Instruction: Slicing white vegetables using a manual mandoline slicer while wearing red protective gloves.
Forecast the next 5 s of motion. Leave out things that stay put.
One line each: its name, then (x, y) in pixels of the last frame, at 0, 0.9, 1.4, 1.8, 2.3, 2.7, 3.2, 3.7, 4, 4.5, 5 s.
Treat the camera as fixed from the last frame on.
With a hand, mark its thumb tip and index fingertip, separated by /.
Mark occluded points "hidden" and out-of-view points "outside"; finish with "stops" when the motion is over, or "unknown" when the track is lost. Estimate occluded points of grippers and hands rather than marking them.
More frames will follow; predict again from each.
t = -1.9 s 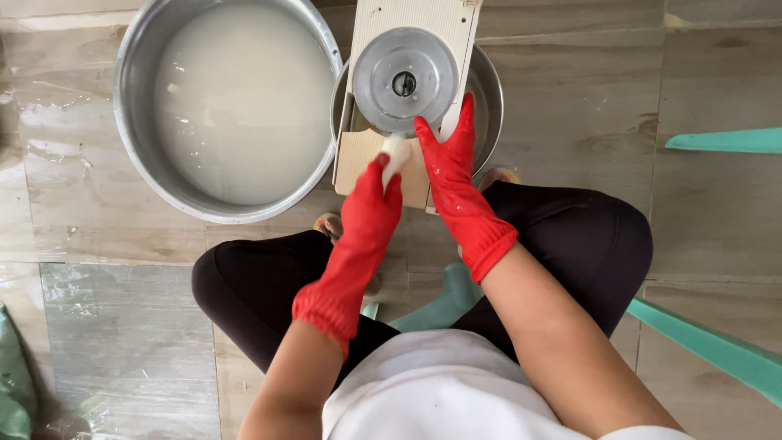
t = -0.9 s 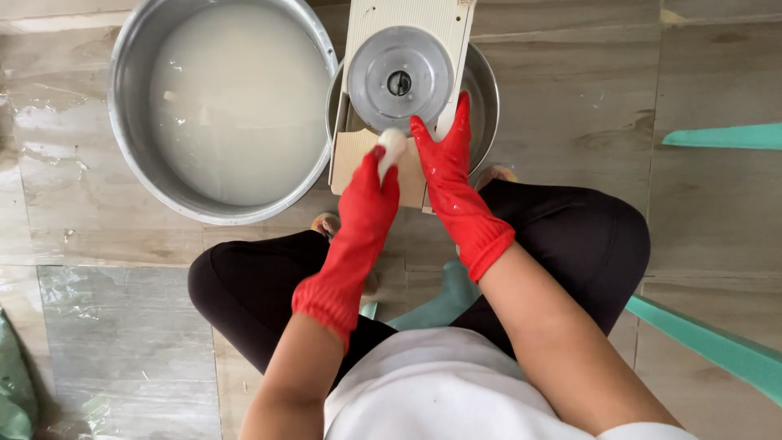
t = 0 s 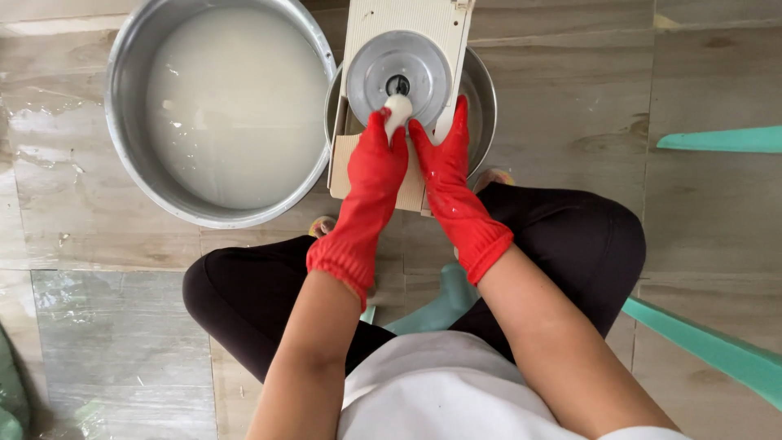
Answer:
short peeled white vegetable piece: (396, 114) (395, 125) (395, 129) (388, 160) (388, 165) (391, 150) (391, 148) (392, 142) (395, 121) (398, 125) (397, 129)
left hand: (403, 131)/(387, 113) (400, 142)/(387, 125) (399, 146)/(386, 129) (389, 178)/(378, 161) (390, 181)/(378, 163) (393, 168)/(381, 150) (394, 167)/(381, 150) (394, 159)/(382, 143) (401, 136)/(387, 122) (401, 141)/(389, 127) (399, 144)/(387, 133)

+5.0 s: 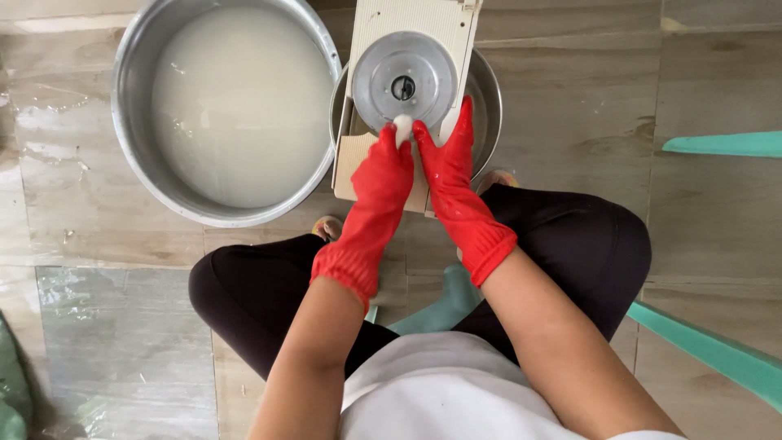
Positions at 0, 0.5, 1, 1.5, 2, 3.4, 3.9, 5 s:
short peeled white vegetable piece: (402, 128) (391, 136) (401, 127) (400, 131) (400, 133) (398, 159) (398, 160) (397, 152)
left hand: (404, 143)/(392, 133) (389, 146)/(377, 129) (405, 147)/(391, 119) (404, 150)/(389, 119) (403, 153)/(388, 123) (399, 181)/(384, 150) (397, 181)/(382, 151) (400, 170)/(386, 142)

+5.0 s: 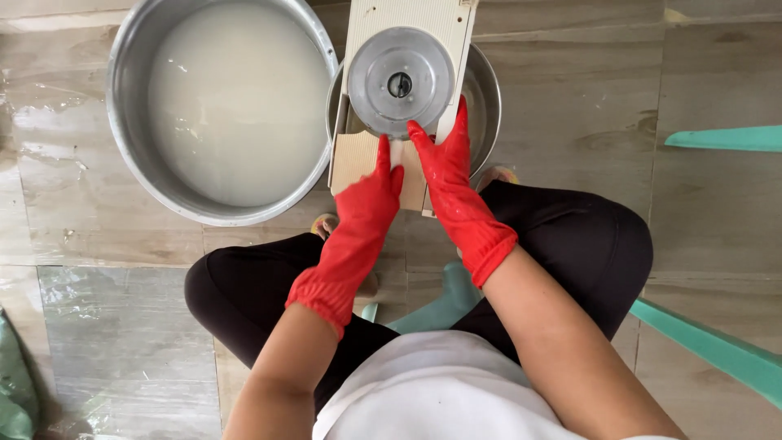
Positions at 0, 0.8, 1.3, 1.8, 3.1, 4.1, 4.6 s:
short peeled white vegetable piece: (396, 153) (401, 112) (401, 106) (403, 102) (387, 153) (398, 130) (392, 145)
left hand: (399, 171)/(384, 142) (405, 130)/(388, 100) (403, 129)/(392, 94) (406, 120)/(393, 88) (387, 164)/(378, 145) (397, 135)/(393, 137) (392, 150)/(377, 116)

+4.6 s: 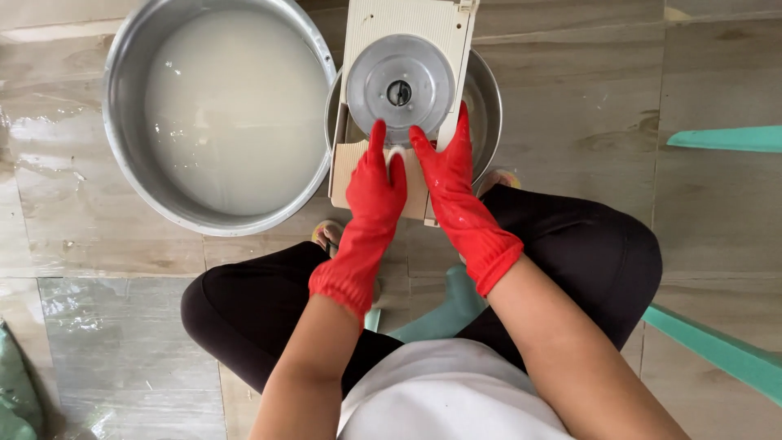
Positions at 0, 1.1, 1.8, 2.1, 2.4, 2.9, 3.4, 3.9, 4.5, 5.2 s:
left hand: (395, 158)/(379, 124) (391, 154)/(385, 117) (399, 103)/(382, 62) (387, 162)/(380, 126) (392, 118)/(382, 79) (392, 102)/(381, 73) (404, 120)/(390, 87) (404, 107)/(390, 73) (406, 142)/(390, 108) (402, 153)/(387, 117)

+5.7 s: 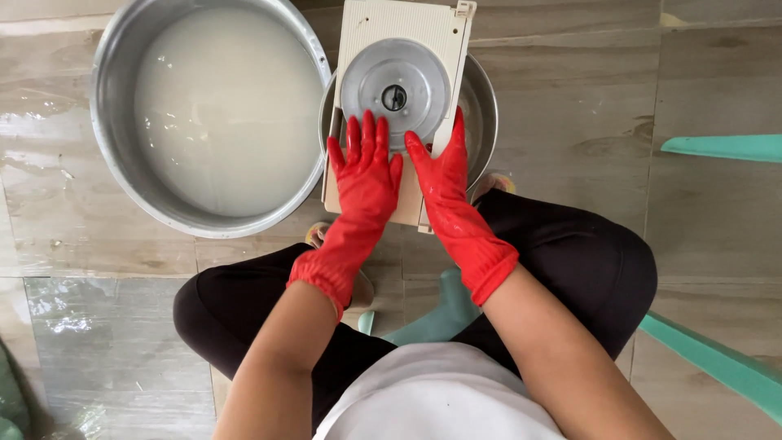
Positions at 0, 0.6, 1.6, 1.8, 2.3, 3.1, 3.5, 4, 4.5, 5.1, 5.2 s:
cream mandoline slicer with round metal blade: (392, 112) (393, 113) (393, 113) (395, 114) (394, 114) (419, 116) (426, 116) (426, 109) (412, 101) stops
left hand: (400, 157)/(382, 120) (401, 135)/(383, 98) (397, 155)/(378, 120) (403, 101)/(382, 64) (402, 116)/(386, 77) (392, 218)/(404, 194) (328, 142)/(333, 120) (246, 123)/(214, 135) (306, 95)/(284, 85) (285, 101)/(263, 79) (290, 132)/(275, 97)
right hand: (405, 127)/(457, 102) (409, 134)/(453, 103) (404, 126)/(456, 102) (409, 131)/(449, 101) (408, 129)/(447, 101) (422, 126)/(475, 108) (428, 128)/(477, 118) (423, 116)/(478, 108) (421, 130)/(455, 110) stops

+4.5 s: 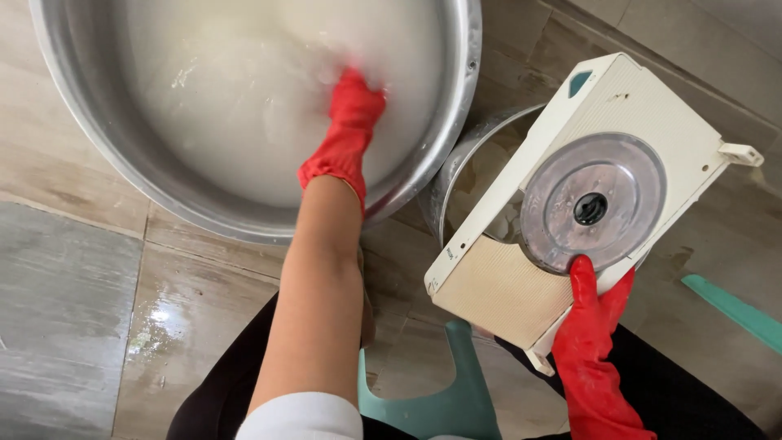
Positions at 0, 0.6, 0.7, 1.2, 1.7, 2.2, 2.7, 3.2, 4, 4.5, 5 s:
cream mandoline slicer with round metal blade: (572, 210) (577, 219) (578, 219) (587, 227) (607, 241) (589, 240) (589, 238) (589, 223) (574, 227) (576, 233) (578, 235)
long peeled white vegetable: hidden hidden hidden hidden (342, 177) (335, 172) (342, 172) (589, 319) (559, 299) (565, 287) (555, 270)
left hand: (385, 86)/(358, 58) (364, 92)/(343, 48) (351, 126)/(345, 72) (339, 173)/(319, 160) (335, 161)/(331, 167) (328, 170)/(344, 164) (364, 163)/(359, 149) (641, 342)/(634, 293) (611, 300)/(601, 268) (613, 283)/(596, 256) (606, 263)/(588, 240)
right hand: (582, 263)/(622, 246) (587, 270)/(631, 255) (588, 271)/(629, 252) (594, 265)/(655, 260) (615, 273)/(675, 271) (600, 280)/(658, 271) (607, 287)/(655, 269) (601, 250)/(653, 233) (592, 258)/(635, 239) stops

